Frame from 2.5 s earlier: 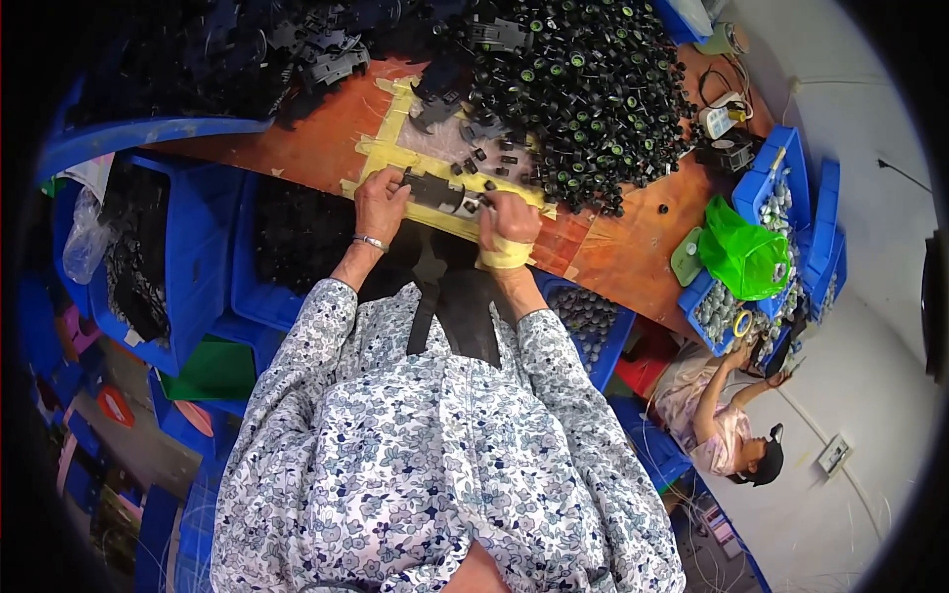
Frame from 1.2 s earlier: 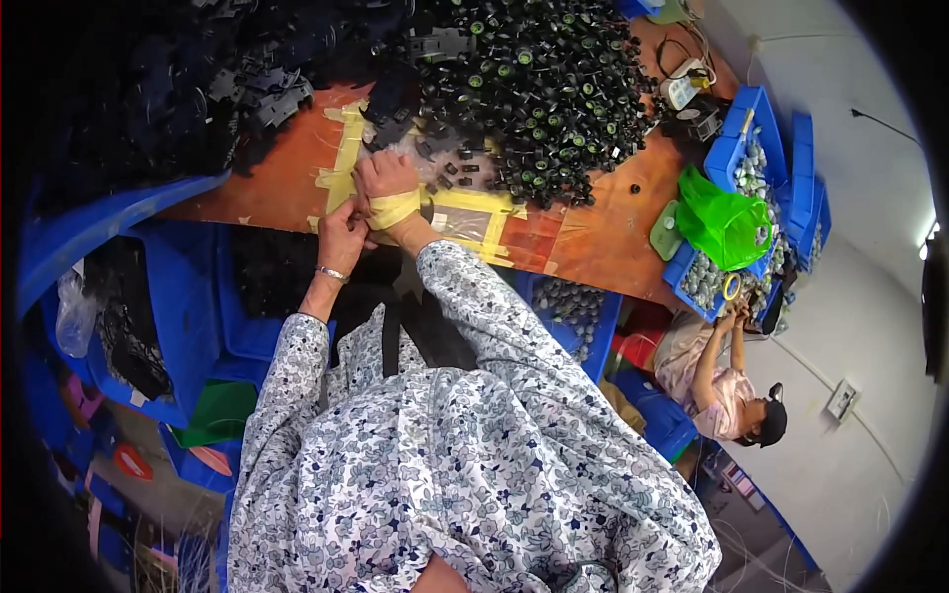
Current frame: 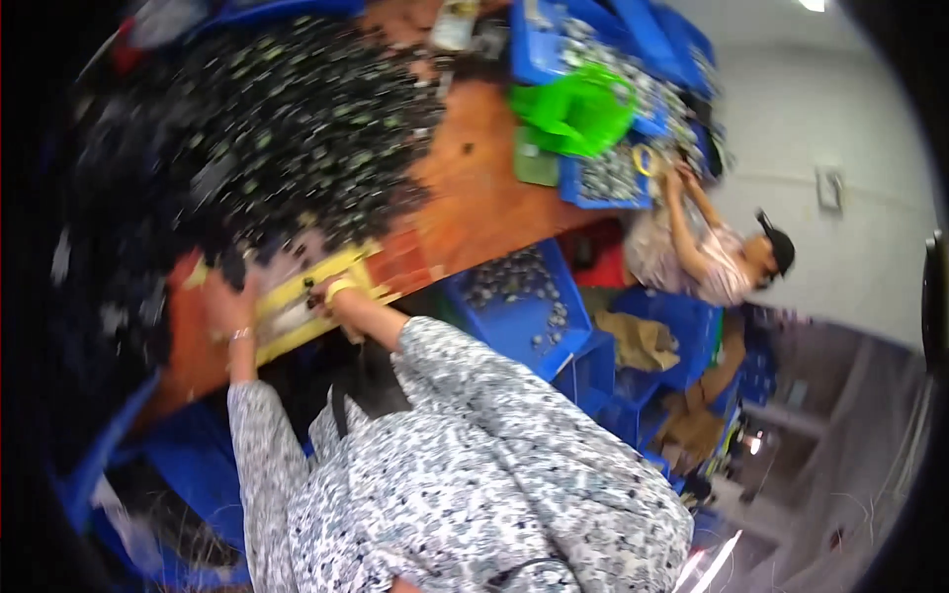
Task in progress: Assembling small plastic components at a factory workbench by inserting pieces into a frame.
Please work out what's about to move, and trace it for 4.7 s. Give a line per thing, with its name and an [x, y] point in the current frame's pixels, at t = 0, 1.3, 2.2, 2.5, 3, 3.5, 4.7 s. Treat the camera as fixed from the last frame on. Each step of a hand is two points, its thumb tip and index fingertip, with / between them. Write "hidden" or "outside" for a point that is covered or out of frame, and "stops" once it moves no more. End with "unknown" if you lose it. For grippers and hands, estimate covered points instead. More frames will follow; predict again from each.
black plastic chassis plate: [233, 270] [283, 304] [303, 289] [310, 284] [244, 382] hidden hidden
black plastic chassis plate: hidden [157, 294] [157, 294] [157, 294] [157, 294] [163, 281] [266, 305]
black and green wheel axle: hidden hidden hidden hidden hidden [311, 258] [277, 298]
left hand: [260, 272]/[229, 270] [278, 310]/[270, 308] [285, 316]/[280, 311] [281, 326]/[280, 314] [249, 390]/[227, 374] [166, 304]/[160, 284] [270, 309]/[263, 302]
right hand: [320, 288]/[321, 293] [302, 302]/[297, 295] [258, 292]/[254, 288] [248, 297]/[249, 292] [317, 255]/[310, 246] [310, 260]/[314, 256] [287, 304]/[283, 297]

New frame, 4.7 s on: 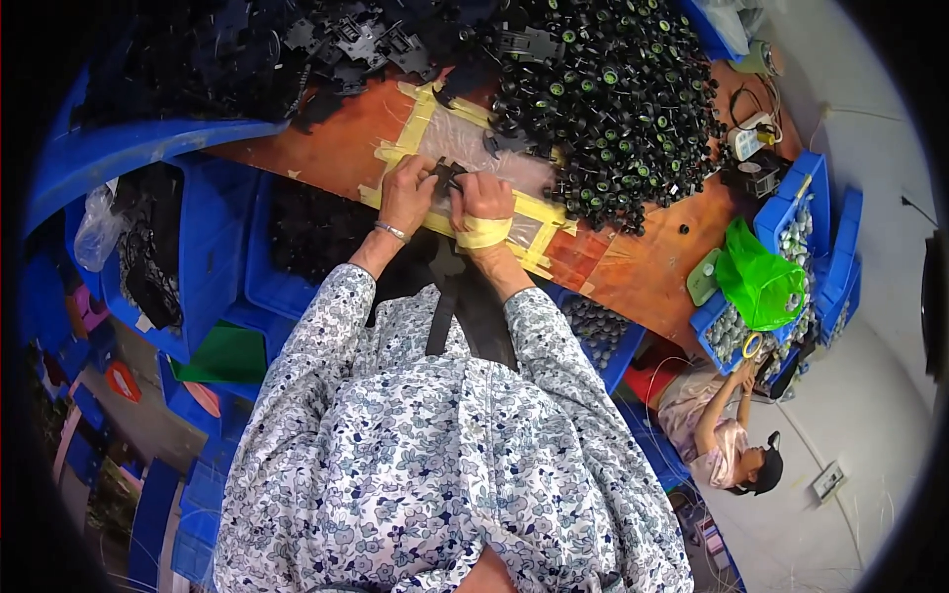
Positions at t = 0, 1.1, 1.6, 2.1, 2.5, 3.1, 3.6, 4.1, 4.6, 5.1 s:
black plastic chassis plate: hidden hidden hidden [487, 143] [455, 177] [450, 178] [457, 195] [447, 192] [501, 196] [491, 195]
black and green wheel axle: hidden hidden hidden hidden hidden [482, 197] [502, 194] hidden hidden hidden
left hand: [431, 178]/[431, 168] [430, 181]/[437, 168] [410, 187]/[400, 152] [471, 156]/[478, 141] [440, 190]/[438, 185] [451, 176]/[435, 149] [447, 191]/[428, 176] [435, 189]/[433, 186] [432, 195]/[435, 190] [423, 194]/[428, 186]
right hand: [456, 192]/[461, 185] [430, 141]/[436, 137] [517, 170]/[532, 149] [508, 137]/[533, 124] [503, 136]/[515, 133] [477, 206]/[495, 200] [502, 212]/[506, 202] [459, 202]/[459, 192] [445, 152]/[448, 151] [432, 148]/[442, 142]

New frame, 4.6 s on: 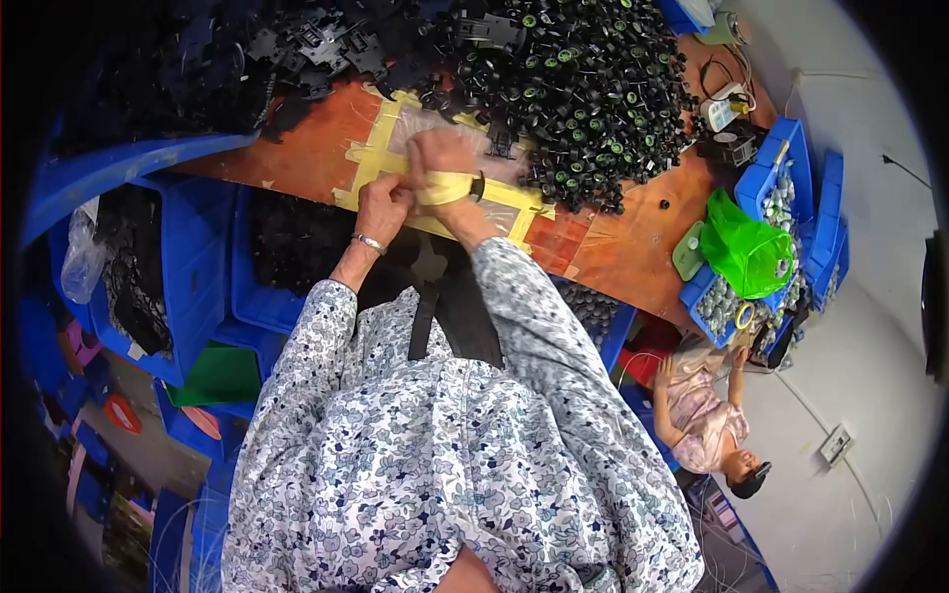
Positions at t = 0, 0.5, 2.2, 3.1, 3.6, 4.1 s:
black plastic chassis plate: hidden hidden [404, 166] [419, 180] [415, 175] [454, 195]
left hand: [406, 194]/[409, 188] [397, 193]/[401, 185] [392, 169]/[379, 155] [405, 178]/[398, 174] [406, 182]/[401, 175] [392, 188]/[394, 185]
right hand: [414, 148]/[417, 148] [400, 146]/[410, 139] [484, 196]/[487, 183] [434, 195]/[440, 185] [428, 192]/[429, 182] [379, 150]/[390, 149]

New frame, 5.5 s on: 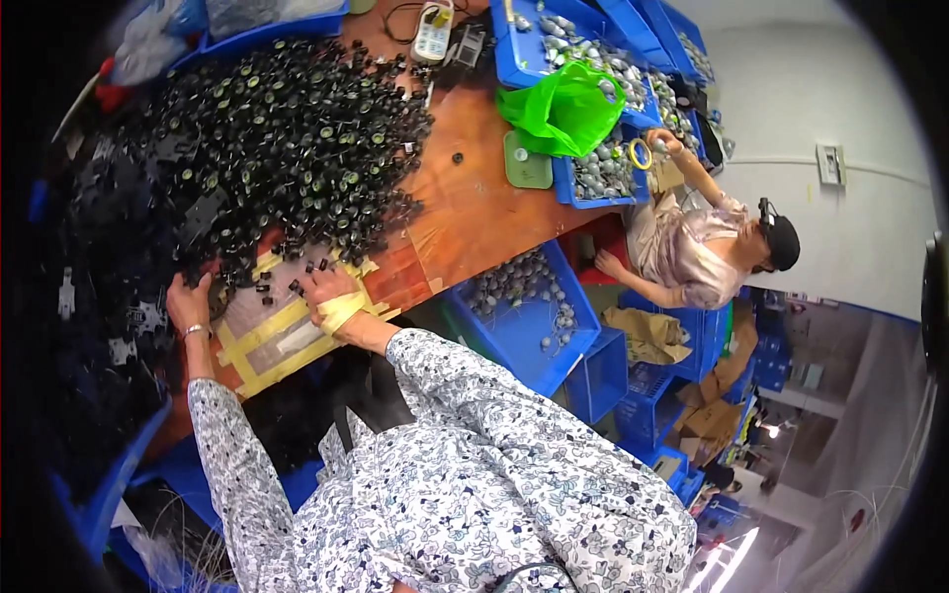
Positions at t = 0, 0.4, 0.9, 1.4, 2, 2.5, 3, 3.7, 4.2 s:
black plastic chassis plate: [193, 276] [248, 330] [261, 333] [283, 325] [282, 326] [309, 303] [236, 414] hidden hidden
black plastic chassis plate: hidden [188, 305] [188, 305] [188, 305] [188, 305] [188, 305] [188, 305] [201, 287] [256, 328]
left hand: [203, 277]/[187, 279] [239, 318]/[234, 333] [247, 333]/[234, 335] [284, 332]/[281, 335] [285, 336]/[281, 336] [281, 346]/[283, 336] [238, 395]/[224, 397] [188, 294]/[193, 302] [260, 335]/[252, 356]
right hand: [315, 303]/[301, 281] [307, 306]/[297, 290] [299, 315]/[295, 304] [297, 326]/[288, 318] [286, 323]/[279, 317] [249, 320]/[252, 317] [319, 272]/[310, 260] [300, 285]/[306, 269] [324, 284]/[318, 272]

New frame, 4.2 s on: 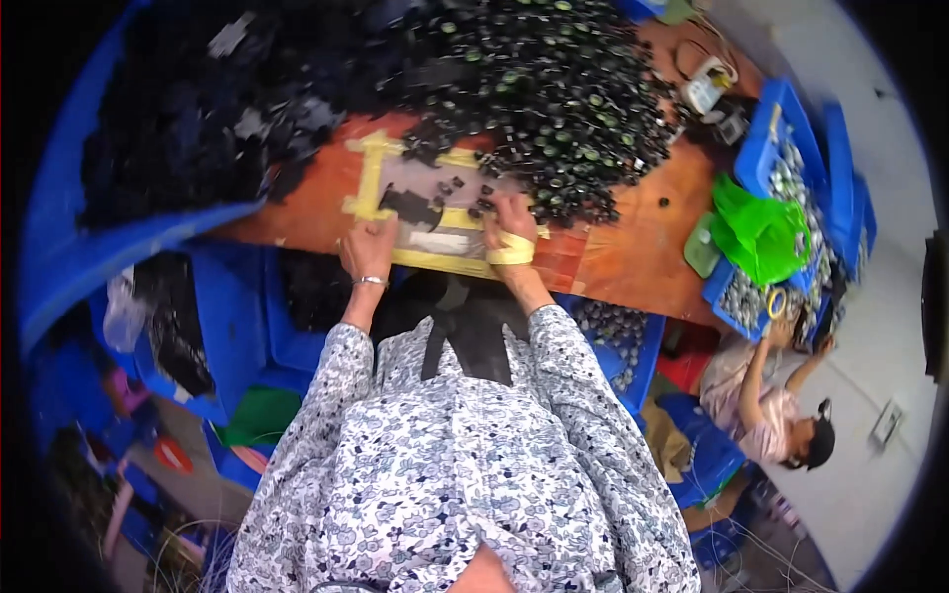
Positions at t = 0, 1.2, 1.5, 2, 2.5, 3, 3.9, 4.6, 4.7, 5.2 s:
black plastic chassis plate: [409, 208] [416, 231] [413, 231] [440, 231] [382, 251] hidden hidden hidden hidden hidden
black plastic chassis plate: hidden hidden hidden hidden hidden [288, 101] [425, 220] [411, 222] [412, 223] [455, 221]
left hand: [396, 213]/[373, 224] [419, 237]/[413, 228] [416, 237]/[412, 229] [402, 245]/[403, 236] [373, 263]/[372, 242] [326, 112]/[301, 98] [399, 224]/[388, 219] [408, 232]/[400, 227] [415, 235]/[404, 226] [400, 235]/[401, 226]
right hand: [488, 216]/[491, 202] [440, 245]/[441, 236] [440, 242]/[437, 234] [385, 215]/[390, 211] [444, 192]/[452, 182] [461, 210]/[460, 204] [456, 206]/[443, 197] [426, 232]/[424, 224] [428, 233]/[425, 223] [396, 187]/[398, 185]

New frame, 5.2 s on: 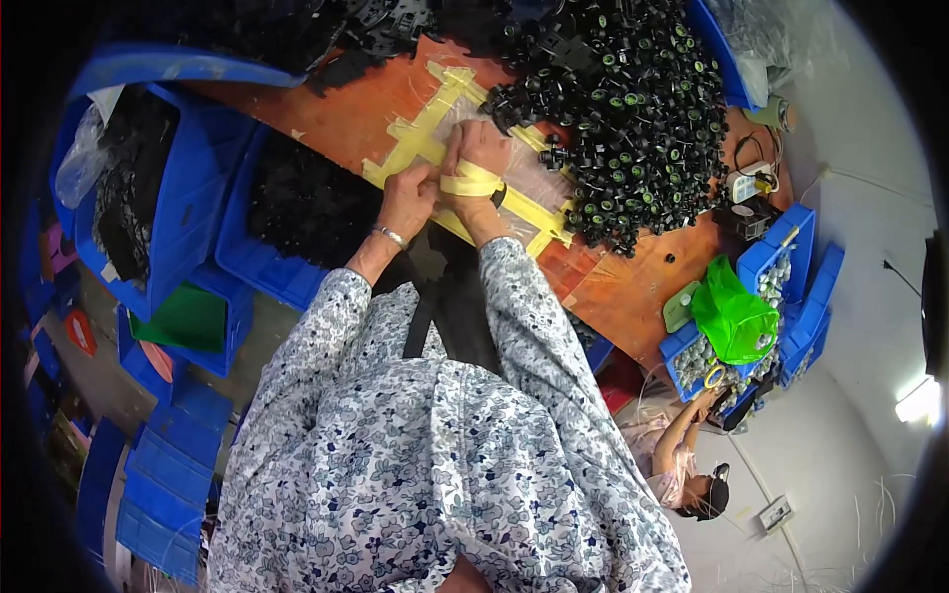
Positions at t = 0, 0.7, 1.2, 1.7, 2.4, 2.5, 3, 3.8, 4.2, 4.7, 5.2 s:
black plastic chassis plate: [495, 193] [564, 227] [565, 235] hidden hidden hidden hidden hidden hidden hidden hidden
black plastic chassis plate: hidden hidden hidden hidden [473, 164] [468, 171] [458, 175] [458, 175] [460, 179] [446, 178] [450, 177]
black and green wheel axle: hidden hidden hidden hidden hidden hidden hidden [518, 194] [513, 194] [455, 170] hidden
left hand: [430, 180]/[434, 171] [447, 173]/[439, 156] [539, 241]/[561, 205] [410, 181]/[396, 118] [434, 171]/[451, 165] [424, 177]/[438, 174] [434, 171]/[430, 146] [432, 177]/[428, 156] [429, 175]/[425, 157] [434, 174]/[436, 164] [442, 196]/[441, 172]
right hand: [455, 132]/[459, 131] [543, 153]/[535, 156] [596, 249]/[594, 249] [538, 142]/[546, 123] [526, 168]/[540, 144] [531, 164]/[539, 146] [523, 191]/[533, 178] [518, 204]/[524, 203] [513, 203]/[524, 194] [456, 183]/[460, 175] [457, 190]/[461, 183]

